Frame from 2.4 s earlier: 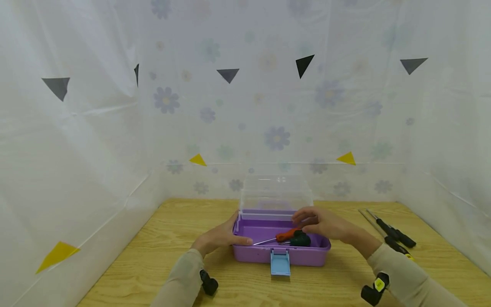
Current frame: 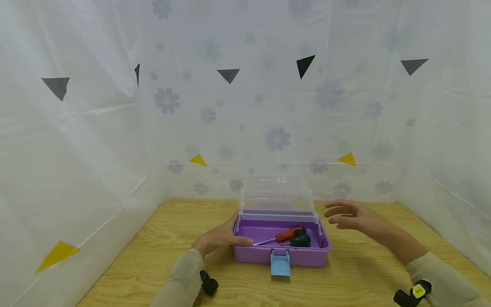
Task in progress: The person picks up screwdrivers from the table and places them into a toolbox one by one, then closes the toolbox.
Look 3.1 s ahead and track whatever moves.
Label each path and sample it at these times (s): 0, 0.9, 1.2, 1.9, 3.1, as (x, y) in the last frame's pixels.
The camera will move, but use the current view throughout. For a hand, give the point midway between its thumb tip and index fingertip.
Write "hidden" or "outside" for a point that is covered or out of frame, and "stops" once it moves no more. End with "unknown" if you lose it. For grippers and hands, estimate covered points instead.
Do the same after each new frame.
right hand: (333, 212) (354, 213) (360, 214) (377, 220) (394, 232)

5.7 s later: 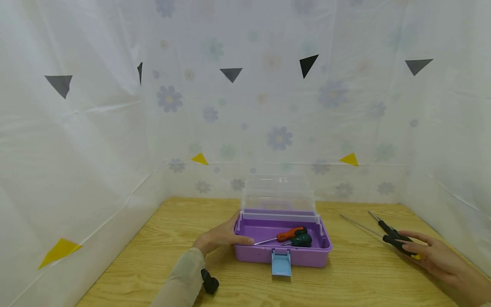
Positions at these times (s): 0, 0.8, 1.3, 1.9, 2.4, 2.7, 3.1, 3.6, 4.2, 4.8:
long black and yellow screwdriver: (387, 239) (387, 236) (385, 231) (382, 225) (376, 219) (371, 217) (359, 217) (344, 219) (329, 222) (313, 225)

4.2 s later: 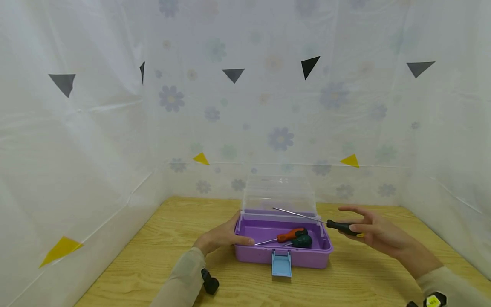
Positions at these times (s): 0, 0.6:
long black and yellow screwdriver: (329, 223) (314, 226)
right hand: (349, 217) (331, 217)

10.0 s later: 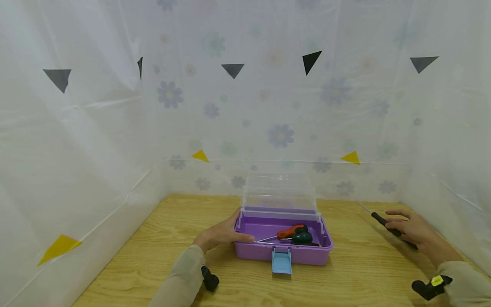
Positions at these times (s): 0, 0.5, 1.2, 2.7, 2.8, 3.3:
slim black screwdriver: (377, 217) (375, 214) (374, 208) (346, 199) (343, 199) (327, 199)
right hand: (385, 217) (387, 216) (389, 207) (363, 195) (359, 195) (343, 194)

